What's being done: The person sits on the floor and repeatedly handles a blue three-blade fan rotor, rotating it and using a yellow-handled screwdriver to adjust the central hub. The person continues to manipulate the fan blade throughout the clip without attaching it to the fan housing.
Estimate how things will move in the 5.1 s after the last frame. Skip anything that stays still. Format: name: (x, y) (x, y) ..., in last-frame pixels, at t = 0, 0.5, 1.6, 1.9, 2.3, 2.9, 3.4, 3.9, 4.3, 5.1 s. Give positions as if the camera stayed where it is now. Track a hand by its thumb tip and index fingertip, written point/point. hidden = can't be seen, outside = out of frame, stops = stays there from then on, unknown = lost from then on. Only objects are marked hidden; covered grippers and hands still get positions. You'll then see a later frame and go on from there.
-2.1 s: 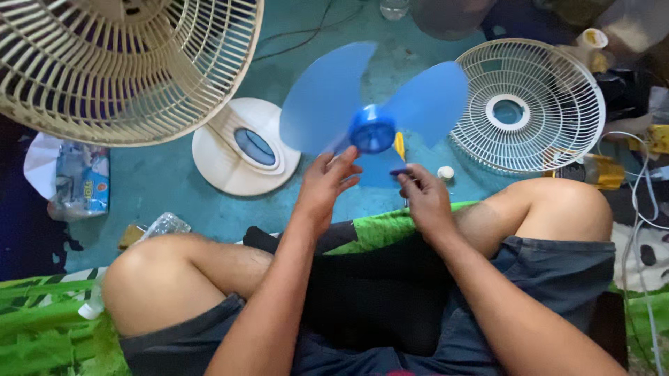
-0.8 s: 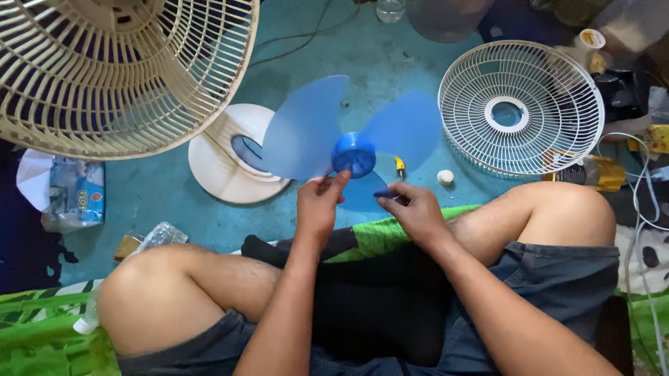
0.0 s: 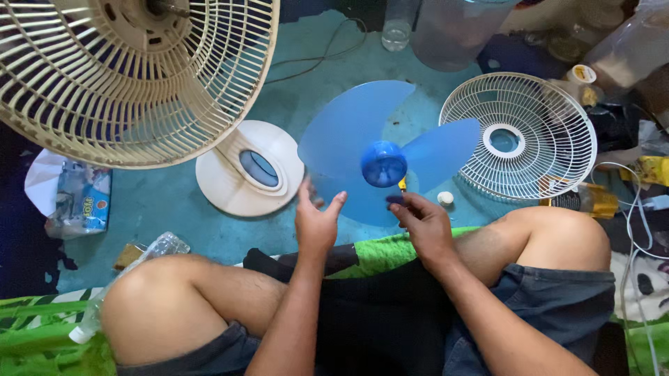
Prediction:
blue three-blade fan rotor: (384, 164) (386, 158) (366, 153) (362, 156) (376, 149) (371, 155) (372, 160) (386, 145) (390, 171) (401, 171)
left hand: (344, 195)/(311, 177) (327, 185)/(331, 182) (317, 183)/(319, 174) (307, 179)/(313, 171) (315, 181)/(317, 171) (311, 179)/(315, 169) (321, 179)/(328, 172) (341, 193)/(342, 188) (324, 184)/(331, 182) (351, 198)/(353, 190)
right hand: (392, 208)/(389, 199) (414, 189)/(409, 183) (405, 204)/(400, 197) (401, 198)/(395, 198) (422, 188)/(419, 185) (407, 195)/(403, 189) (413, 191)/(409, 186) (413, 195)/(412, 184) (406, 197)/(402, 190) (399, 203)/(401, 197)

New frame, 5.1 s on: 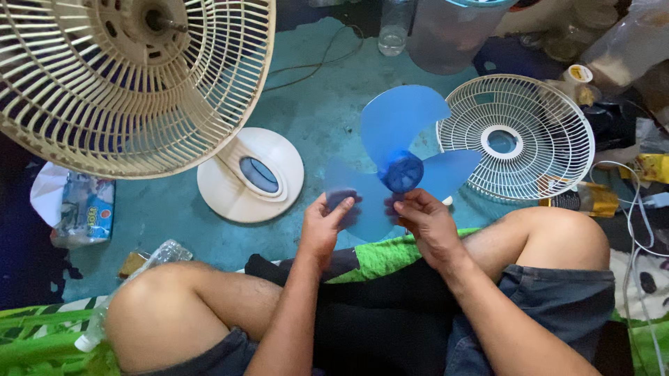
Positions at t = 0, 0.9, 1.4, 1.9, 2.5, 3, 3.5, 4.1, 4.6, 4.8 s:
blue three-blade fan rotor: (400, 171) (379, 171) (373, 174) (370, 163) (369, 155) (367, 158) (388, 144) (393, 138) (392, 175) (386, 175)
left hand: (351, 199)/(353, 192) (325, 186)/(331, 183) (313, 181)/(322, 180) (326, 188)/(322, 180) (328, 191)/(327, 181) (316, 182)/(324, 177) (340, 199)/(319, 173) (351, 202)/(351, 184) (326, 185)/(336, 182) (318, 183)/(330, 182)
right hand: (399, 204)/(402, 197) (418, 196)/(444, 180) (423, 192)/(430, 193) (423, 190)/(421, 195) (420, 190)/(415, 197) (408, 196)/(403, 197) (418, 192)/(412, 191) (414, 192)/(411, 193) (420, 188)/(411, 188) (424, 189)/(430, 187)

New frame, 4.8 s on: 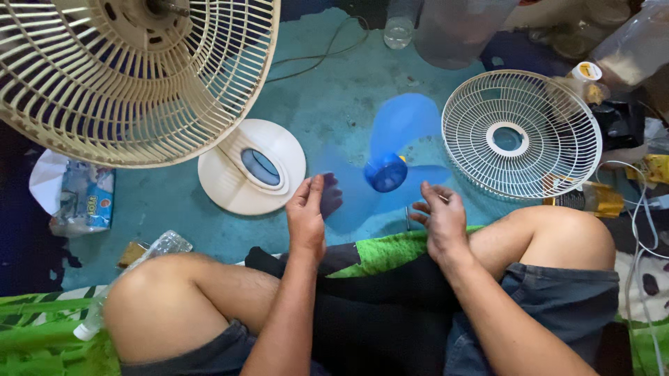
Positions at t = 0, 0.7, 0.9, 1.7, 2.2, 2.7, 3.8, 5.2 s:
blue three-blade fan rotor: (386, 171) (378, 165) (380, 156) (372, 186) (377, 183) (404, 170) (383, 178) (362, 148)
left hand: (317, 178)/(329, 177) (326, 180)/(329, 173) (332, 185)/(331, 174) (311, 178)/(323, 183) (360, 204)/(347, 192) (341, 196)/(317, 172) (313, 181)/(319, 180) (319, 179)/(326, 178)
right hand: (425, 186)/(430, 185) (432, 187)/(428, 194) (433, 187)/(424, 192) (395, 201)/(390, 198) (387, 212)/(390, 211) (402, 199)/(403, 199) (424, 192)/(450, 185) (410, 192)/(406, 194)

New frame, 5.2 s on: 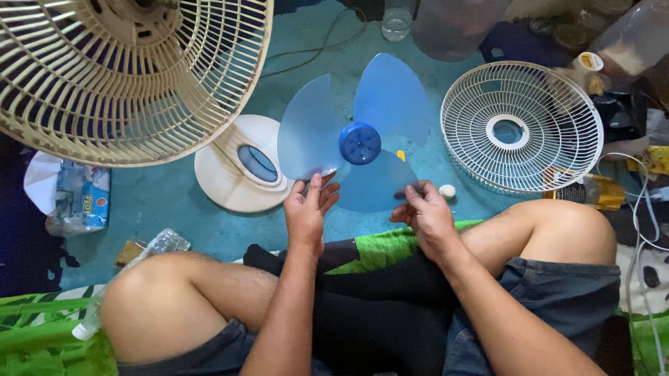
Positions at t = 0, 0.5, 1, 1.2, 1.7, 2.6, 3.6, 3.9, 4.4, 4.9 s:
blue three-blade fan rotor: (360, 143) (355, 154) (379, 174) (380, 171) (389, 166) (383, 181) (385, 186) (386, 187) (385, 182) (369, 178)
left hand: (317, 175)/(324, 175) (304, 178)/(314, 173) (330, 179)/(340, 181) (353, 196)/(341, 194) (344, 195)/(344, 187) (331, 182)/(340, 181) (336, 182)/(345, 183) (334, 181)/(344, 184) (327, 176)/(339, 181) (300, 170)/(314, 173)
right hand: (409, 187)/(405, 190) (393, 192)/(392, 192) (391, 200)/(385, 198) (396, 196)/(389, 194) (401, 190)/(395, 190) (394, 193)/(402, 180) (397, 192)/(404, 186) (399, 190)/(416, 181) (425, 183)/(447, 182) (430, 181)/(435, 185)

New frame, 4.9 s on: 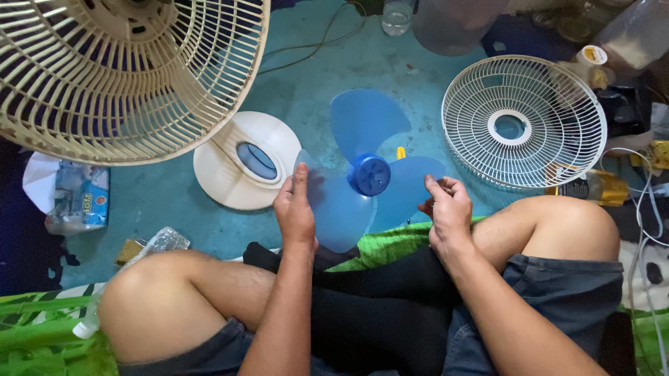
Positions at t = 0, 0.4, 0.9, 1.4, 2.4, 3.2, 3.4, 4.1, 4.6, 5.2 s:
blue three-blade fan rotor: (369, 174) (369, 159) (384, 127) (351, 142) (394, 151) (397, 170) (394, 173) (388, 174) stops
left hand: (299, 166)/(314, 169) (298, 166)/(310, 166) (337, 175)/(332, 175) (338, 183)/(328, 169) (350, 195)/(349, 179) (348, 187)/(357, 182) stops
right hand: (430, 177)/(435, 181) (433, 179)/(431, 185) (426, 178)/(428, 182) (411, 182)/(411, 182) (411, 186)/(409, 183) (402, 185)/(401, 183) (400, 187)/(399, 186) (396, 190)/(393, 191) (393, 194)/(393, 190) (393, 194)/(393, 189)

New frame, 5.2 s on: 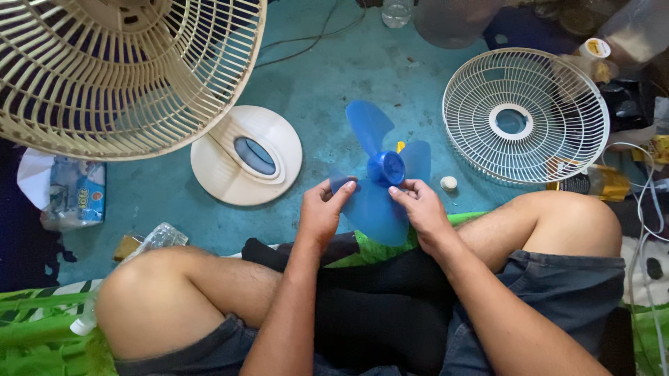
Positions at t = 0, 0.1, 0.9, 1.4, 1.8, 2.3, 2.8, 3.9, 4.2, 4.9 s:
blue three-blade fan rotor: (386, 169) (386, 169) (385, 171) (387, 171) (383, 171) (356, 156) (362, 159) (372, 155) (375, 153) (395, 153)
left hand: (352, 185)/(355, 180) (351, 186)/(355, 182) (351, 184)/(354, 181) (339, 177)/(347, 181) (330, 172)/(339, 177) (310, 177)/(310, 169) (313, 180)/(314, 175) (350, 177)/(351, 169) (347, 178)/(325, 172) (334, 177)/(343, 174)
right hand: (393, 190)/(393, 185) (393, 189)/(393, 184) (395, 183)/(398, 178) (418, 172)/(432, 172) (427, 174)/(447, 173) (411, 186)/(413, 184) (412, 183)/(424, 172) (394, 191)/(391, 184) (397, 189)/(394, 182) (425, 173)/(419, 174)

